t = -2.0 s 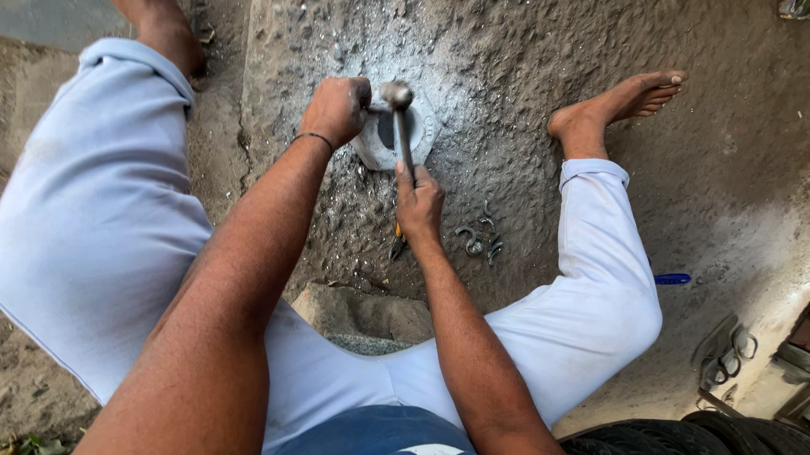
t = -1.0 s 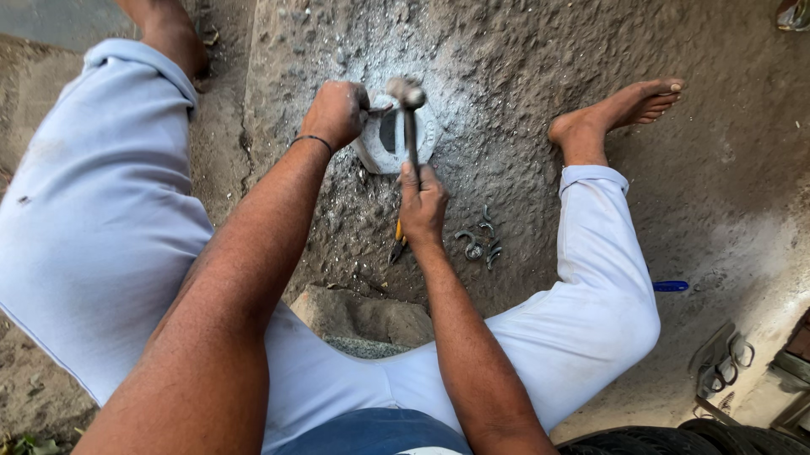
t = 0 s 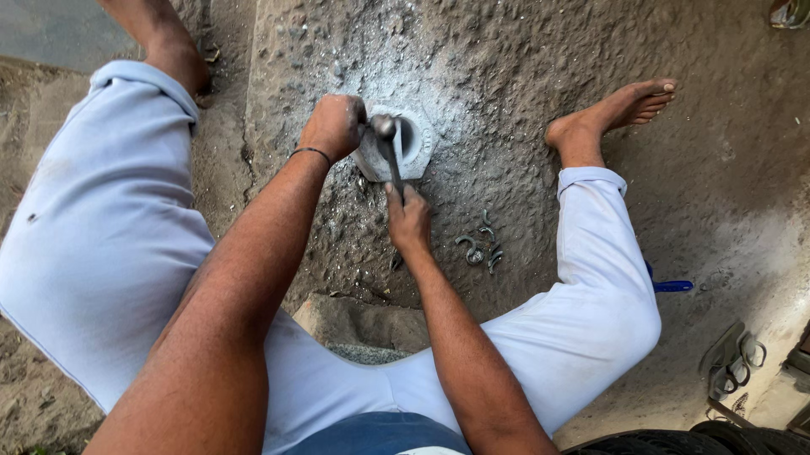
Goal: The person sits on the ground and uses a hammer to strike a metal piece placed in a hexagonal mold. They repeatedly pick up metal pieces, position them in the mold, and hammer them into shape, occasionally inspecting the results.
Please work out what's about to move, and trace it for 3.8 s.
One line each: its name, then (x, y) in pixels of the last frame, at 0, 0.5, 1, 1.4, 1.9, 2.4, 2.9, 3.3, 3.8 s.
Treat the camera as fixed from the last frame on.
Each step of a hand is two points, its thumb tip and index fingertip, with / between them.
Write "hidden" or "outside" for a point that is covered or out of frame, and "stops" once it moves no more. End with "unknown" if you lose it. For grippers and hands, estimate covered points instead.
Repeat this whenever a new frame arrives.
ball-peen hammer: (392, 162) (401, 158) (412, 147) (394, 155) (395, 153) (397, 153) (409, 142) stops
right hand: (393, 183)/(392, 203) (401, 180)/(402, 203) (407, 173)/(404, 193) (393, 182)/(397, 205) (393, 176)/(396, 200) (390, 175)/(394, 198) (402, 170)/(399, 187) stops

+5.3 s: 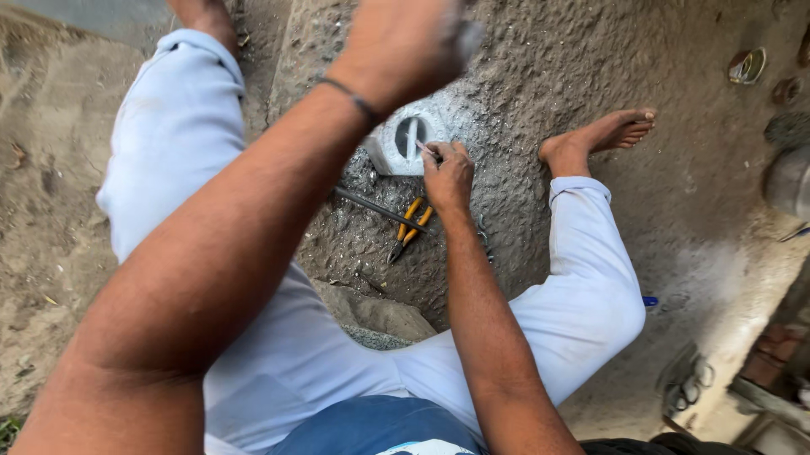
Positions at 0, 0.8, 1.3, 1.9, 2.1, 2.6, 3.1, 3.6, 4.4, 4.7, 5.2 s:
small curved metal strip: (428, 150) (438, 162) (444, 160) (438, 163) (437, 164) (432, 159) (466, 126) (493, 114) hidden hidden hidden
left hand: (472, 26)/(447, 26) (508, 26)/outside (504, 26)/(499, 2) (496, 31)/(482, 5) (493, 31)/(481, 2) (481, 37)/(472, 20) (443, 99)/(451, 100) (448, 73)/(452, 67) (355, 72)/(360, 38) (311, 129)/(315, 104) (271, 126)/(277, 101)
right hand: (425, 156)/(430, 148) (424, 156)/(426, 151) (438, 152)/(448, 154) (431, 158)/(440, 159) (430, 160)/(439, 159) (431, 164)/(438, 163) (481, 144)/(487, 141) (475, 107)/(481, 109) (569, 281)/(570, 284) (449, 313)/(443, 321) (474, 278)/(473, 285)

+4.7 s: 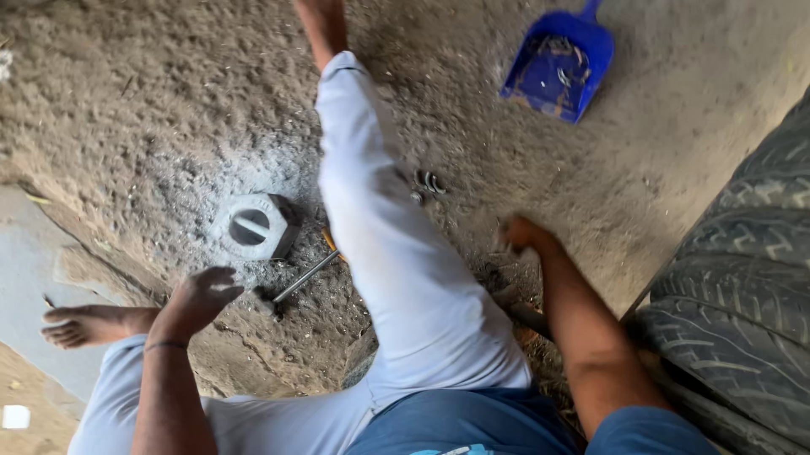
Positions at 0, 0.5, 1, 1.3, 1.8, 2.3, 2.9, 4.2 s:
curved grey metal piece: hidden hidden hidden hidden hidden hidden (199, 107) (169, 172)
left hand: (238, 288)/(229, 271) (225, 315)/(215, 298) (237, 326)/(229, 312) (243, 326)/(235, 310) (256, 315)/(248, 299) (284, 276)/(276, 262) (192, 181)/(192, 162) (159, 181)/(189, 191)
right hand: (502, 219)/(507, 228) (469, 182)/(475, 186) (432, 210)/(435, 210) (405, 195)/(409, 191) (392, 216)/(399, 199) (407, 179)/(413, 173) (230, 97)/(225, 74) (170, 149)/(202, 177)

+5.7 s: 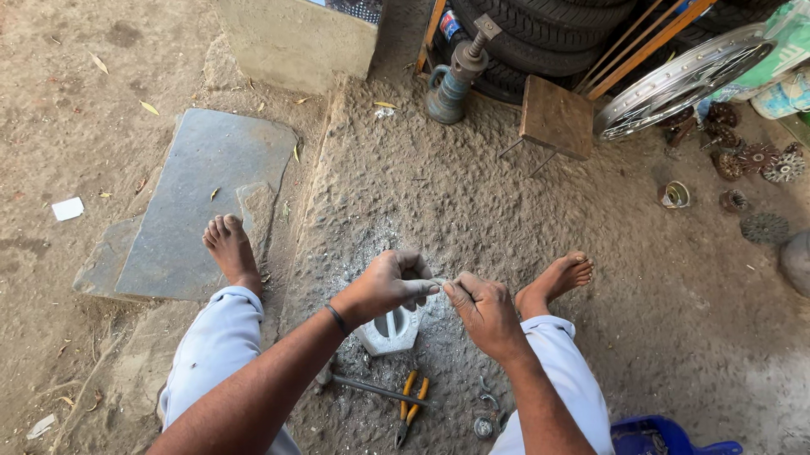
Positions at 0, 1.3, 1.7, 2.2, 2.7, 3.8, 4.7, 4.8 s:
curved grey metal piece: (437, 283) (447, 294) (446, 286) (451, 278) (449, 281) (430, 284) (401, 219) (393, 203)
left hand: (437, 289)/(429, 289) (387, 347)/(391, 352) (370, 343)/(374, 340) (341, 334)/(345, 330) (333, 331)/(339, 328) (423, 297)/(426, 285) (396, 230)/(396, 227) (388, 217)/(388, 215)
right hand: (447, 284)/(454, 298) (431, 296)/(446, 286) (435, 294)/(448, 281) (438, 284)/(444, 274) (438, 283)/(441, 272) (432, 286)/(437, 275) (419, 332)/(426, 324) (413, 352)/(420, 341)

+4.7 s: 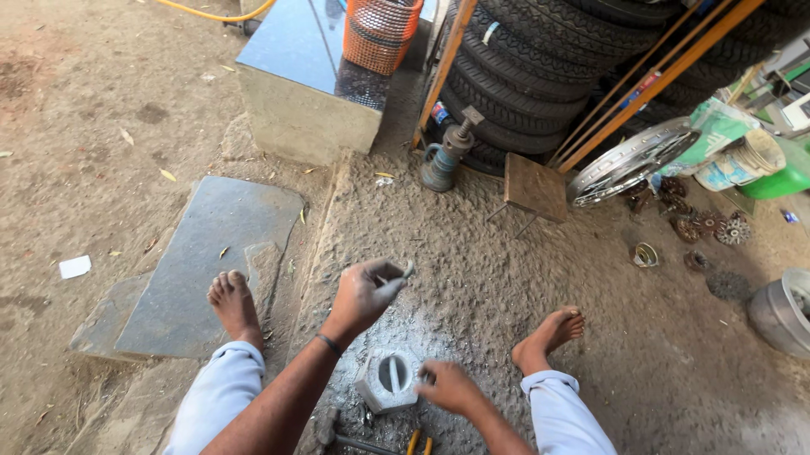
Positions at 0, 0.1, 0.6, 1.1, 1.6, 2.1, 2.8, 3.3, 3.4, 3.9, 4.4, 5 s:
ball-peen hammer: (362, 445) (362, 445) (394, 431) (433, 414) (482, 392) (407, 405) (402, 373) (398, 382) (418, 362) (406, 371) (396, 396) (388, 400)
curved grey metal piece: (408, 270) (400, 256) (385, 231) (374, 231) (372, 310) (370, 372) (368, 377) (369, 377) (370, 376) (371, 377) (372, 370) (366, 364)
left hand: (403, 281)/(403, 278) (396, 269)/(396, 267) (383, 244)/(385, 242) (372, 243)/(372, 240) (362, 322)/(362, 318) (362, 383)/(366, 382) (362, 385)/(366, 386) (366, 383)/(368, 382) (368, 383)/(369, 384) (369, 386)/(369, 384) (367, 386)/(365, 378) (360, 387)/(363, 369)
right hand: (420, 389)/(426, 381) (413, 412)/(419, 401) (532, 314)/(543, 319) (536, 311)/(542, 316) (460, 407)/(459, 428) (403, 420)/(406, 447) (400, 389)/(398, 411) (395, 397)/(397, 418) (411, 387)/(407, 405) (402, 395)/(400, 413) (392, 412)/(395, 432) (382, 415)/(388, 433)

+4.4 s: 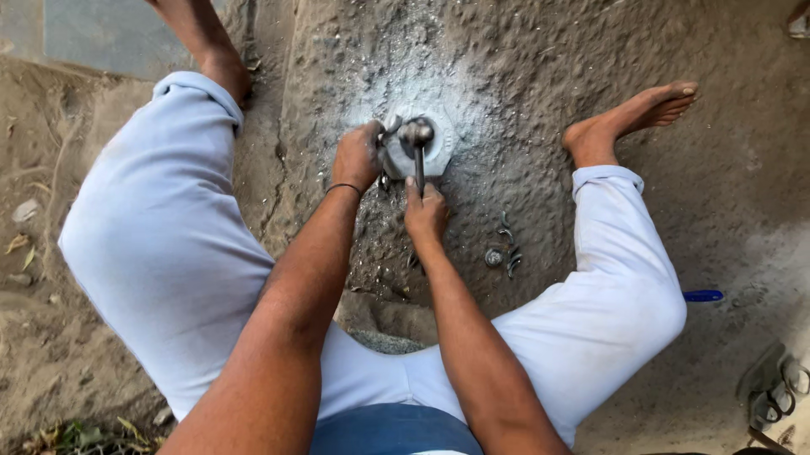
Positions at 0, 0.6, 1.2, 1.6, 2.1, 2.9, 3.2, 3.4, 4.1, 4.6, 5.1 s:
ball-peen hammer: (419, 163) (409, 166) (389, 234) (381, 246) (392, 231) stops
curved grey metal piece: (391, 126) (385, 117) (389, 95) (393, 100) (448, 142) (437, 165) (445, 157) (447, 153) (457, 134) (467, 114) (470, 114)
left hand: (384, 144)/(382, 134) (376, 144)/(380, 123) (369, 99)/(372, 90) (385, 87)/(393, 88) (412, 61)/(414, 70) unknown
right hand: (410, 175)/(411, 194) (399, 177)/(403, 193) (373, 242)/(380, 249) (372, 229)/(385, 232) (437, 136)/(436, 139) (446, 146)/(449, 147) (445, 149)/(447, 150) (449, 142)/(452, 142) (442, 142)/(446, 144) (492, 115)/(486, 103) (491, 114)/(484, 104)

